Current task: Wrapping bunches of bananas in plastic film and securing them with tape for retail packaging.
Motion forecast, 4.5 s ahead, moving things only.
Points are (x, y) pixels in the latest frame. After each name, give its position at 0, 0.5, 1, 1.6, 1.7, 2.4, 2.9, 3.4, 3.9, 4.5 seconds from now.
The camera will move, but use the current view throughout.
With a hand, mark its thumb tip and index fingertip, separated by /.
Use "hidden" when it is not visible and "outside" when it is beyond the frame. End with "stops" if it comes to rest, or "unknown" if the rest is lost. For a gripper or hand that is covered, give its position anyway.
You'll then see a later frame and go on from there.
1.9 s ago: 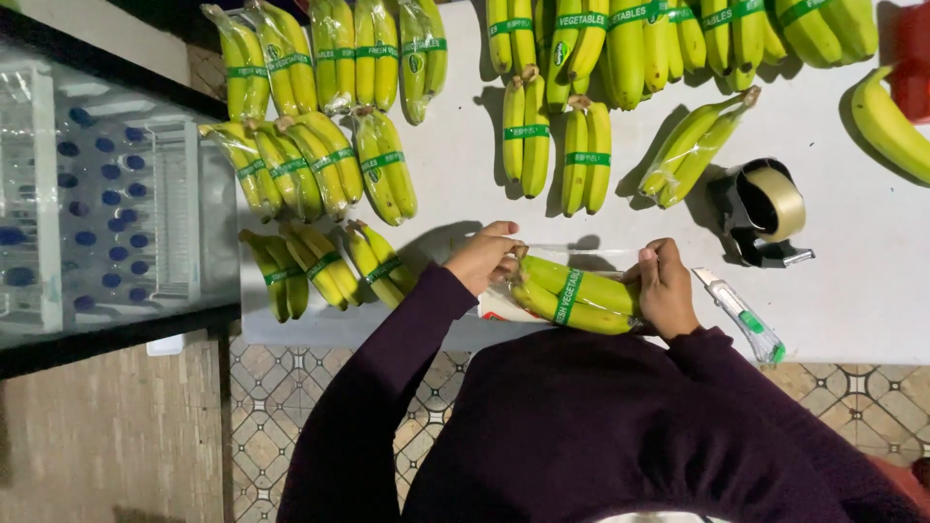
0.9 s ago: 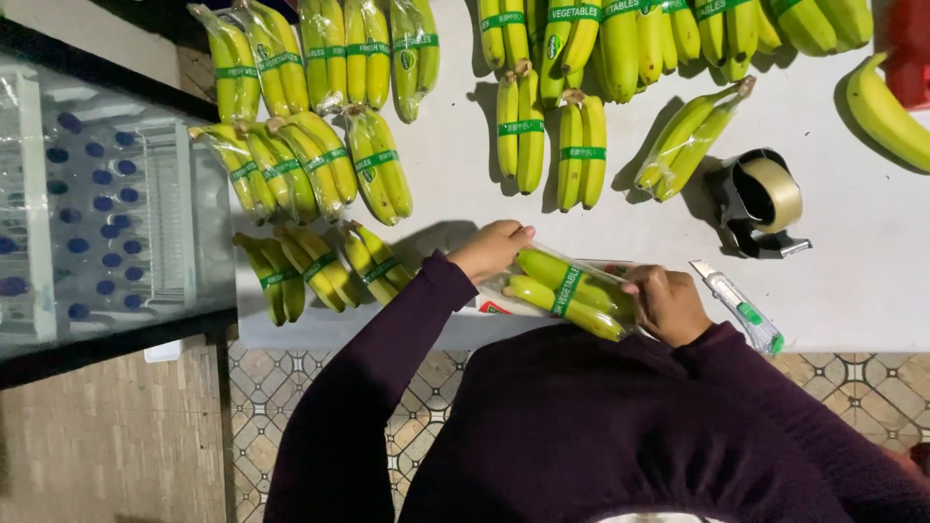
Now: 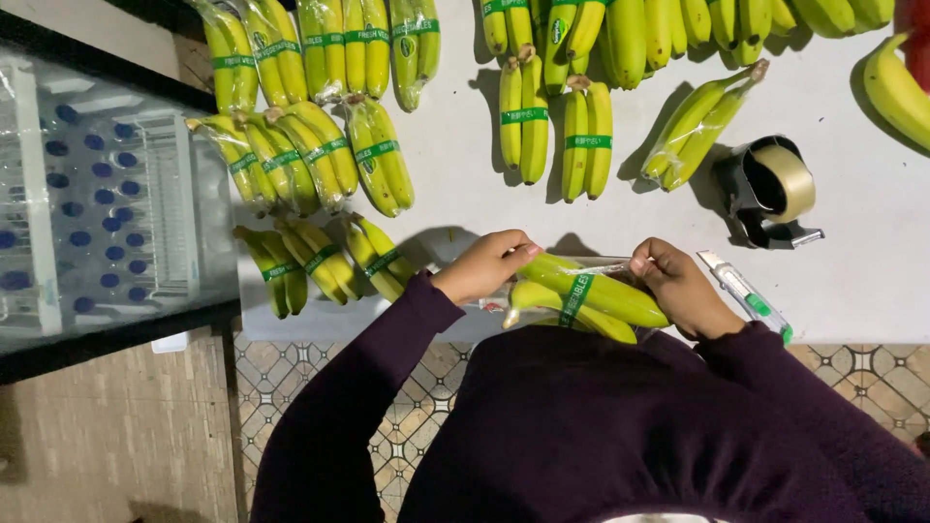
banana bunch with green band: (581, 296) (579, 297) (579, 299) (576, 312) (575, 313) (573, 305) (562, 299) (575, 275) (597, 267) (593, 289)
roll of plastic film: (545, 295) (545, 295) (559, 287) (581, 275) (579, 277) (574, 272) (610, 279) stops
left hand: (534, 247)/(536, 260) (555, 270)/(538, 278) (554, 244)/(553, 250) (548, 272)/(549, 271) (546, 273)/(558, 270) (568, 290)/(572, 278) (576, 277)/(553, 290) (525, 213)/(565, 253) (526, 257)/(535, 260) (516, 217)/(526, 232)
right hand: (636, 262)/(629, 268) (629, 260)/(627, 269) (639, 255)/(635, 267) (614, 298)/(604, 287) (616, 298)/(607, 290) (661, 266)/(635, 257) (582, 340)/(571, 267) (598, 312)/(572, 267) (632, 273)/(620, 267) (634, 297)/(610, 313)

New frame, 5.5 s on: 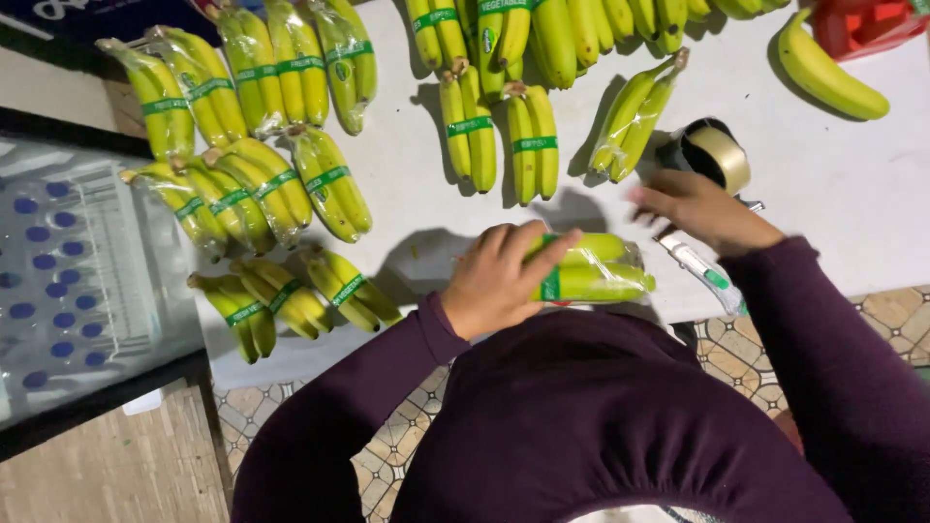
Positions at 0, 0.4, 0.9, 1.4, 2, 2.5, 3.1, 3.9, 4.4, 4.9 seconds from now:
banana bunch with green band: (567, 269) (553, 228) (543, 217) (531, 215) (517, 209) (511, 209) (494, 193) (421, 163) (409, 144) (378, 144)
green and white utility knife: (700, 267) (708, 259) (663, 297) (732, 255) (721, 239) (704, 229) (613, 265) (535, 285) (459, 324) (443, 306)
left hand: (542, 280)/(575, 235) (539, 266)/(547, 190) (538, 262)/(527, 180) (526, 259)/(513, 180) (517, 257)/(497, 175) (514, 256)/(487, 177) (497, 241)/(462, 162) (442, 204)/(375, 143) (430, 193)/(355, 124) (409, 192)/(325, 119)
right hand: (631, 209)/(631, 213) (702, 269)/(706, 247) (609, 295)/(601, 259) (666, 246)/(672, 229) (663, 236)/(665, 217) (648, 225)/(657, 207) (600, 225)/(601, 220) (515, 260)/(509, 248) (461, 292)/(457, 282) (428, 279)/(425, 278)

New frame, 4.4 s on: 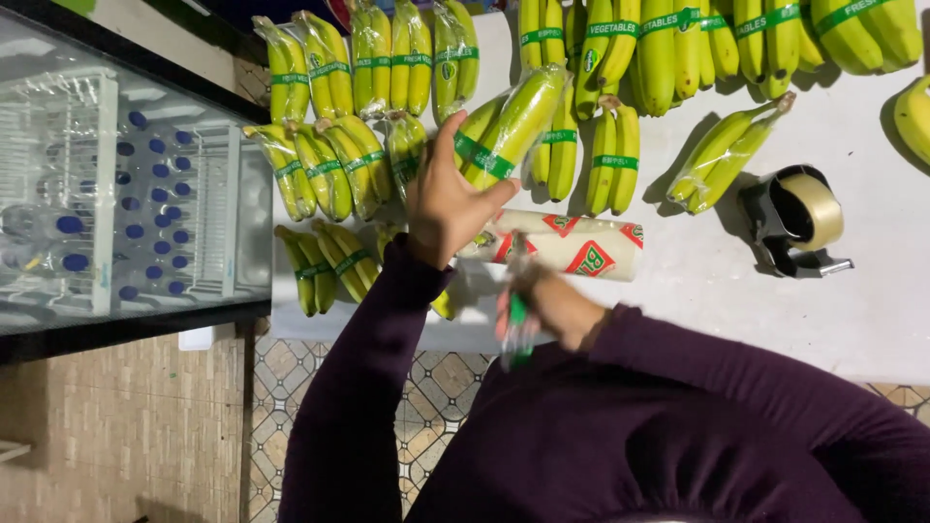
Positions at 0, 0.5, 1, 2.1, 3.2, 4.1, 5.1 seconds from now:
banana bunch with green band: (503, 138) (477, 132) (455, 106) (496, 197) (567, 199) (599, 221) (581, 226)
roll of plastic film: (552, 245) (552, 245) (552, 245) (545, 252) (611, 271) stops
green and white utility knife: (517, 305) (507, 284) (471, 327) (775, 295) stops
left hand: (512, 184)/(460, 112) (495, 179)/(436, 103) (471, 157)/(403, 82) (499, 226)/(498, 196) (585, 245)/(547, 170) (609, 270)/(596, 176) (557, 218)/(590, 182)
right hand: (517, 287)/(514, 278) (489, 267)/(486, 267) (473, 306)/(458, 317) (598, 265)/(625, 241) (705, 98)/(690, 110) (683, 98)/(671, 107) (588, 224)/(589, 177)

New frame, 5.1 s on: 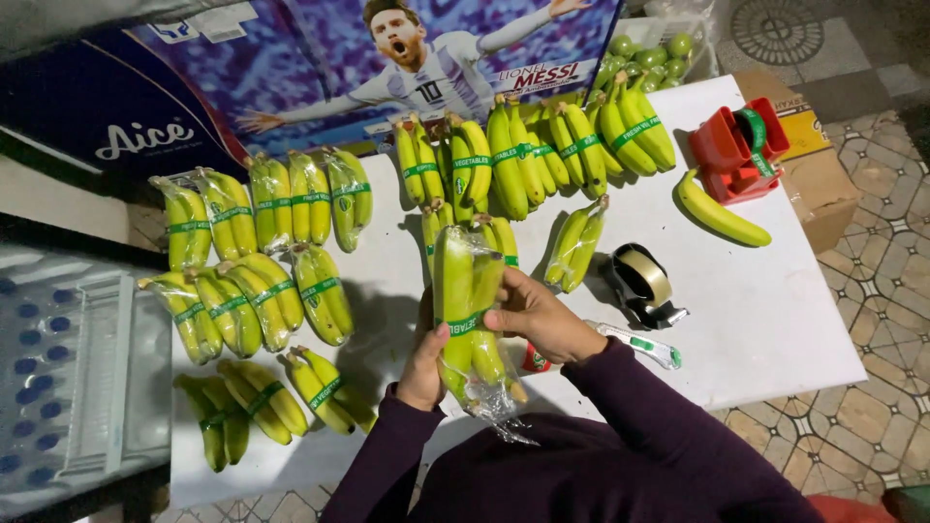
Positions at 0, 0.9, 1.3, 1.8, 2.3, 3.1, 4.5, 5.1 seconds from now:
banana bunch with green band: (471, 320) (447, 322) (475, 327) (475, 325) (473, 331) (483, 356) (485, 391) (452, 372)
left hand: (447, 318)/(472, 282) (496, 353)/(442, 298) (509, 359)/(461, 299) (496, 356)/(451, 296) (494, 365)/(456, 299) (495, 393)/(474, 319) (487, 452)/(487, 408) (460, 401)/(478, 324)
right hand: (475, 317)/(470, 279) (513, 324)/(504, 313) (494, 315)/(495, 318) (526, 297)/(522, 291) (520, 292)/(522, 280) (520, 314)/(520, 312) (483, 345)/(489, 354) (481, 353)/(473, 311)

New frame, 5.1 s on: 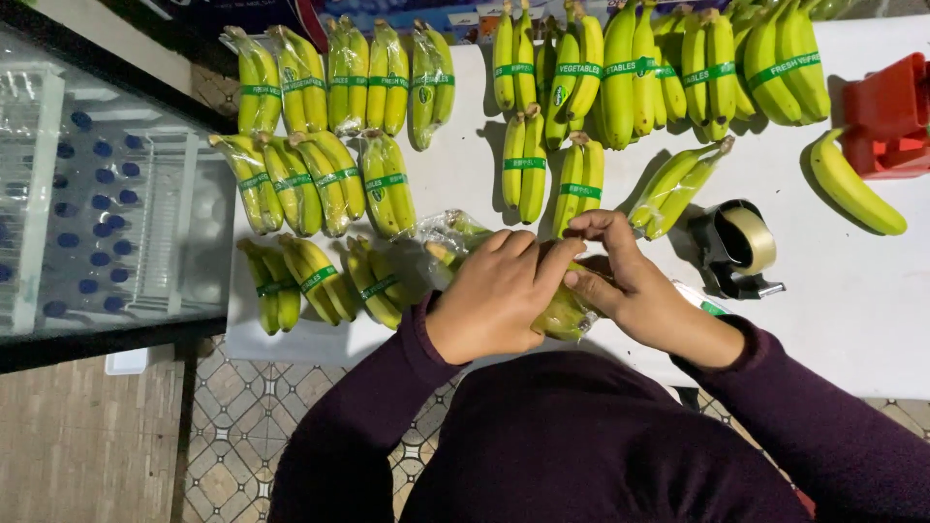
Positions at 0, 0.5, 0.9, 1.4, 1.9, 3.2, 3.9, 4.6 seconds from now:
banana bunch with green band: (530, 291) (577, 216) (585, 249) (570, 259) (559, 261) (576, 236) (603, 233) (590, 216)
black tape dispenser with clear tape: (737, 247) (737, 247) (737, 247) (738, 241) (745, 254) (749, 229) stops
left hand: (529, 322)/(573, 246) (594, 284)/(500, 204) (617, 296)/(577, 229) (588, 298)/(533, 243) (581, 299)/(521, 248) (600, 278)/(573, 214) (604, 286)/(564, 221) (626, 260)/(559, 193)
right hand: (569, 277)/(568, 231) (622, 243)/(618, 208) (678, 260)/(647, 249) (760, 266)/(756, 278) (763, 280)/(761, 289) (761, 309)/(755, 319) (637, 335)/(638, 332) (667, 275)/(667, 301)

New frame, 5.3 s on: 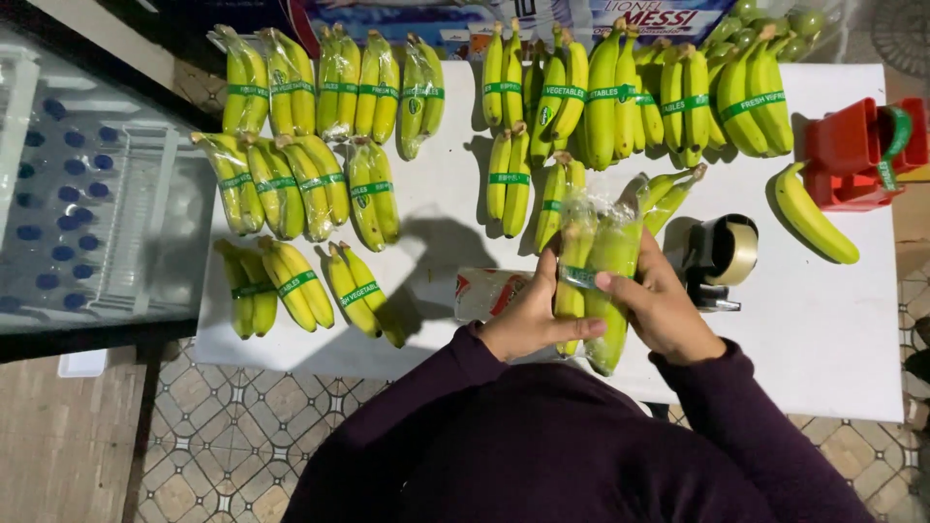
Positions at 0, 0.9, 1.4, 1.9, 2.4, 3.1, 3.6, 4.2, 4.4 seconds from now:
banana bunch with green band: (596, 280) (570, 320) (582, 321) (583, 315) (591, 322) (597, 338) (602, 334) (590, 328) (582, 321)
left hand: (603, 327)/(568, 240) (577, 316)/(590, 277) (610, 367)/(621, 314) (618, 360)/(603, 334) (612, 371)/(613, 304) (631, 399)/(618, 309) (618, 399)/(608, 308) (605, 388)/(601, 297) (603, 381)/(610, 305)
right hand: (595, 276)/(603, 216) (614, 338)/(609, 298) (625, 317)/(626, 323) (625, 341)/(632, 307) (624, 381)/(642, 331) (617, 306)/(625, 313) (645, 285)/(628, 270) (628, 289)/(617, 268) (632, 364)/(625, 322)

